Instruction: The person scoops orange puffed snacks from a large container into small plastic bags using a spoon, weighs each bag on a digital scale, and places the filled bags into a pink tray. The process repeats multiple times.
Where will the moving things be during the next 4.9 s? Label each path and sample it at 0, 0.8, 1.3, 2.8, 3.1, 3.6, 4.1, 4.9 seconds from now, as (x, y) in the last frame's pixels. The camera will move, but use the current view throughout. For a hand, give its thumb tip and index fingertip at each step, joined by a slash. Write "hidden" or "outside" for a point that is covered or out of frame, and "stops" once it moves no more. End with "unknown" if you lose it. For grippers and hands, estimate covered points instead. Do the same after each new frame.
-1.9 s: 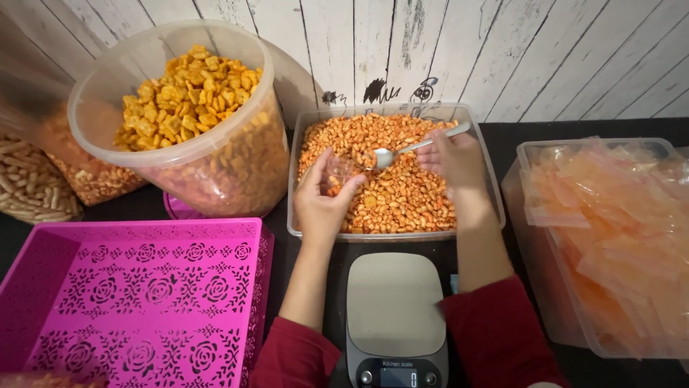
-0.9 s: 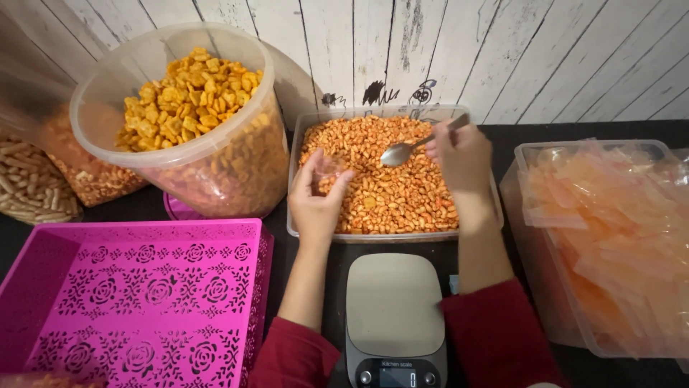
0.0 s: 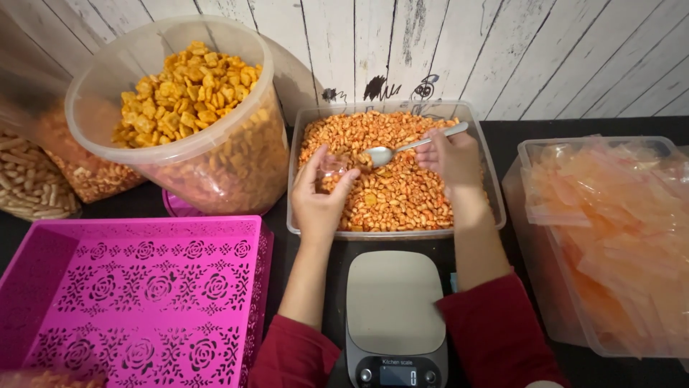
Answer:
metal spoon: (411, 145) (433, 128) (432, 201) stops
small clear plastic snack bag: (335, 174) (341, 177) (361, 209) (393, 311) (393, 311) outside outside outside
left hand: (361, 174)/(326, 146) (365, 179)/(333, 145) (342, 179)/(366, 159) (320, 256)/(323, 249) (378, 280)/(368, 262) (300, 375)/(297, 371) outside (81, 376)/(90, 371)
right hand: (435, 132)/(428, 137) (449, 119)/(442, 125) (433, 224)/(431, 204) (448, 266)/(440, 257) (448, 265)/(443, 257) (449, 264)/(442, 256) (447, 258)/(441, 251) (447, 265)/(438, 257)

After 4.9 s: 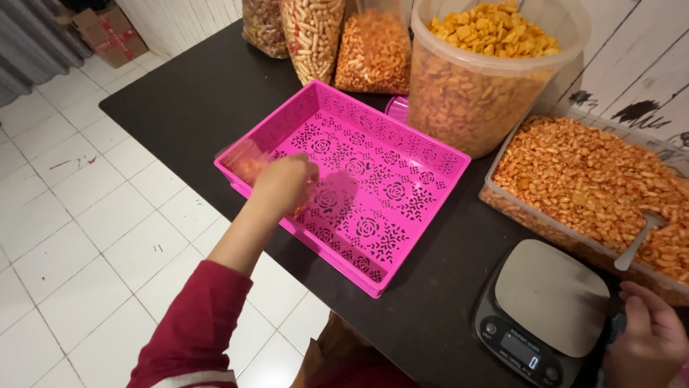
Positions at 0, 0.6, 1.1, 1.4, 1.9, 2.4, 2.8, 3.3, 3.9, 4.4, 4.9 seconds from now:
small clear plastic snack bag: (301, 200) (323, 193) hidden hidden hidden hidden hidden hidden hidden hidden hidden
small clear plastic snack bag: hidden hidden hidden hidden hidden hidden hidden outside outside (616, 170) (615, 168)
left hand: (310, 182)/(313, 184) (572, 273)/(571, 252) (539, 181)/(553, 173) (538, 181)/(548, 175) (540, 183)/(550, 179) (539, 183)/(549, 178) (539, 183)/(549, 179) (541, 183)/(551, 179) (569, 181)/(581, 175) (614, 160)/(615, 155) (599, 171)/(602, 166)
right hand: (635, 297)/(626, 286) (632, 299)/(625, 288) (641, 298)/(641, 285) outside outside outside outside outside outside (634, 183)/(631, 170) (639, 162)/(627, 154)

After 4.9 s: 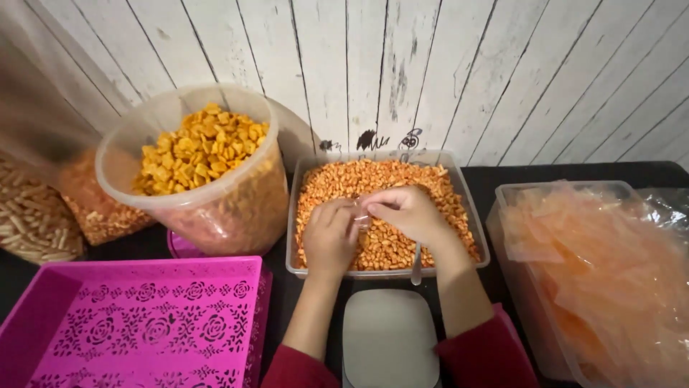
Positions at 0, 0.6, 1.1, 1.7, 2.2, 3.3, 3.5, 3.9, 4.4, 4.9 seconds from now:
metal spoon: (418, 254) (418, 254) (418, 254) (416, 244) (435, 171) (409, 186) (410, 182) (374, 197) (375, 193) (403, 173)
small clear plastic snack bag: (362, 214) (360, 216) (347, 217) (336, 210) (336, 211) (339, 212) (338, 212) (342, 219) (340, 217) (329, 212)
left hand: (358, 217)/(355, 215) (359, 221)/(345, 206) (369, 226)/(353, 197) (359, 215)/(340, 193) (360, 214)/(340, 194) (358, 213)/(340, 194) (359, 214)/(340, 194) (374, 230)/(349, 191) (370, 227)/(343, 190) (349, 209)/(332, 191)
right hand: (369, 208)/(359, 204) (393, 210)/(374, 208) (407, 215)/(395, 220) (424, 241)/(408, 248) (420, 167)/(422, 178) (442, 172)/(431, 176) (446, 165)/(437, 171) (399, 171)/(390, 179) (408, 167)/(398, 176) (444, 153)/(429, 162)

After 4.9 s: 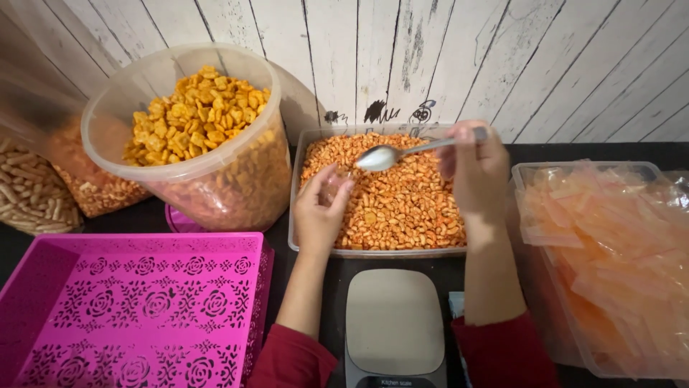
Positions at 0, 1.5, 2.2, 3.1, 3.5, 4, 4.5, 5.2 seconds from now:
metal spoon: (418, 148) (400, 158) (401, 169) (388, 166) (420, 154) (399, 171) (399, 171) (394, 161)
left hand: (355, 185)/(337, 166) (373, 198)/(342, 167) (364, 192)/(333, 165) (374, 199)/(342, 165) (355, 185)/(325, 160) (355, 186)/(326, 162) (356, 187)/(326, 162) (369, 196)/(336, 162)
right hand: (464, 125)/(446, 135) (442, 133)/(428, 142) (428, 152)/(419, 157) (420, 145)/(411, 152) (455, 138)/(444, 146) (431, 153)/(422, 157) (431, 154)/(421, 158) (433, 139)/(422, 146)

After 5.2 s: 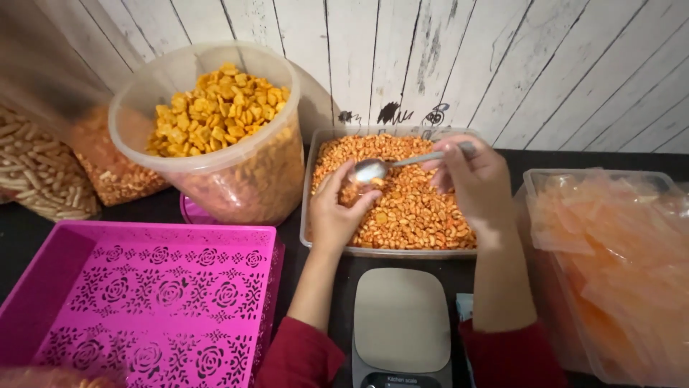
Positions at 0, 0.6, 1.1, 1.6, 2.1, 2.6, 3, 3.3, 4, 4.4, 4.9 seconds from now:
metal spoon: (409, 162) (445, 151) (435, 219) (439, 227) stops
small clear plastic snack bag: (356, 189) (350, 186) (364, 209) (402, 268) (407, 326) (412, 324) (412, 324) (412, 324) (349, 378) outside outside
left hand: (382, 195)/(352, 160) (373, 186)/(348, 158) (339, 183)/(367, 167) (401, 239)/(419, 232) (397, 304)/(393, 295) (331, 265)/(337, 267) (334, 264)/(340, 268) (358, 277)/(362, 282) (335, 366)/(337, 364) outside outside
right hand: (450, 141)/(438, 147) (479, 142)/(470, 145) (433, 248)/(429, 234) (433, 265)/(429, 245) (423, 302)/(422, 298) (455, 298)/(449, 284) (480, 286)/(475, 275) (483, 287)/(477, 277) (486, 287)/(479, 277) (488, 278)/(479, 267) (486, 278)/(477, 268)

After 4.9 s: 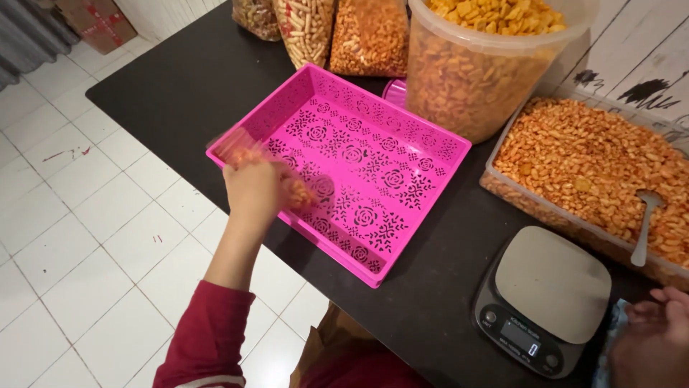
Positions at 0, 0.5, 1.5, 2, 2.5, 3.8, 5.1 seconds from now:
small clear plastic snack bag: (295, 193) (291, 190) (319, 189) hidden hidden hidden hidden
small clear plastic snack bag: hidden hidden hidden hidden outside (643, 146) (660, 135)
left hand: (291, 190)/(290, 183) (276, 182)/(274, 168) (591, 200)/(591, 187) (548, 176)/(559, 172) (549, 176)/(558, 174) (603, 145)/(600, 133) (644, 147)/(633, 142)
right hand: (675, 303)/(667, 290) (676, 305)/(667, 291) outside/(663, 292) outside outside outside (687, 141)/outside

